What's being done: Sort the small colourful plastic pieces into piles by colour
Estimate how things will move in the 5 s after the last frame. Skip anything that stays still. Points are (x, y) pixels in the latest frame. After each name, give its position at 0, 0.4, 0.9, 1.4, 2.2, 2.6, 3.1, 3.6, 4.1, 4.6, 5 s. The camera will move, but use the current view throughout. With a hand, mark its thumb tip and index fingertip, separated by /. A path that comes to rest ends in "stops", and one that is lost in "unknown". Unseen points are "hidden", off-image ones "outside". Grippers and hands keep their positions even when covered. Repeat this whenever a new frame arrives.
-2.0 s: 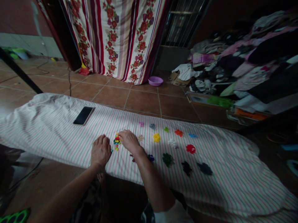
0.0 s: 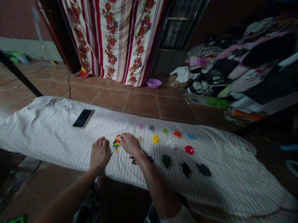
small orange plastic piece: (122, 138) (124, 137) (154, 132) (175, 134) hidden hidden hidden hidden hidden hidden hidden
right hand: (122, 140)/(120, 139) (128, 140)/(124, 138) (156, 137)/(152, 133) (177, 141)/(172, 138) (176, 143)/(170, 140) (176, 143)/(170, 141) (174, 140)/(169, 138) (139, 139)/(135, 139) (113, 153)/(112, 153) (111, 151)/(110, 152) (115, 146)/(113, 146)

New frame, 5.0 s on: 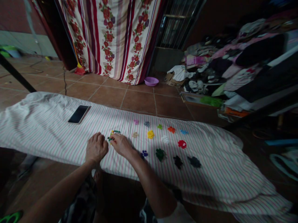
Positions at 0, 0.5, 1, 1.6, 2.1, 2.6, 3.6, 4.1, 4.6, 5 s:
small dark green plastic piece: (110, 139) (123, 133) (134, 136) (158, 140) (159, 147) (158, 146) hidden hidden hidden hidden
left hand: (105, 142)/(106, 138) (112, 144)/(108, 134) (108, 143)/(108, 136) stops
right hand: (111, 141)/(109, 141) (125, 135)/(122, 134) (136, 137)/(132, 136) (162, 143)/(155, 141) (163, 149)/(156, 149) (161, 147)/(155, 146) (130, 140)/(125, 141) (118, 139)/(114, 140) (115, 140)/(113, 140) (115, 141)/(113, 140)

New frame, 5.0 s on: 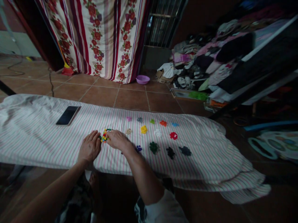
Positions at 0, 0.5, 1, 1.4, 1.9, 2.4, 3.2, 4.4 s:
small light green plastic piece: (107, 136) (115, 130) (150, 121) (158, 122) (156, 123) (154, 122) hidden hidden
right hand: (108, 139)/(106, 138) (117, 132)/(115, 133) (151, 122)/(147, 121) (159, 124)/(156, 121) (157, 124)/(154, 121) (157, 125)/(154, 120) (147, 123)/(142, 119) (115, 131)/(112, 130)

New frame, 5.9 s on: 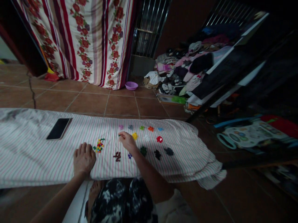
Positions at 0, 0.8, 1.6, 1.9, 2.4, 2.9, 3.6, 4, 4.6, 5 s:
small dark green plastic piece: (119, 136) (144, 144) (146, 154) (146, 155) hidden hidden hidden hidden hidden hidden
right hand: (120, 138)/(117, 136) (145, 145)/(142, 143) (148, 156)/(147, 155) (148, 156)/(147, 156) (151, 158)/(149, 155) (158, 166)/(152, 162) (160, 163)/(155, 161) (127, 156)/(122, 155) (104, 149)/(100, 146) (100, 149)/(99, 148)

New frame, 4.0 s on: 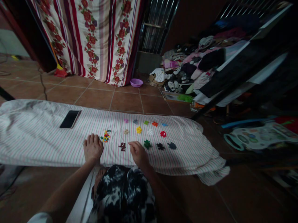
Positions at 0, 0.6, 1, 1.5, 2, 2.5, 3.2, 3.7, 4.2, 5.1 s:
small yellow plastic piece: hidden hidden (107, 137) (111, 137) (139, 131) (138, 131) (138, 129) (139, 129) (139, 128) hidden
right hand: (132, 147)/(127, 145) (111, 140)/(107, 137) (107, 139)/(106, 139) (113, 138)/(111, 136) (139, 132)/(137, 131) (138, 133)/(136, 131) (135, 132)/(134, 132) (137, 133)/(134, 133) (137, 132)/(135, 132) (130, 130)/(127, 130)

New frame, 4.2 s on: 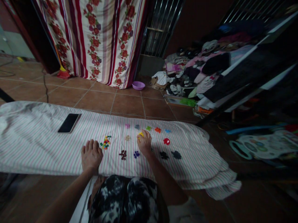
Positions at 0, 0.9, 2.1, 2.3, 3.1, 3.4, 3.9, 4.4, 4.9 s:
small yellow plastic piece: hidden hidden (110, 141) (110, 141) (146, 138) (144, 137) (144, 137) (143, 136) hidden
right hand: (139, 138)/(137, 138) (131, 136)/(128, 136) (111, 143)/(110, 143) (111, 143)/(110, 144) (148, 140)/(146, 140) (146, 140)/(144, 138) (146, 139)/(144, 138) (145, 137)/(142, 136) (120, 138)/(117, 138)

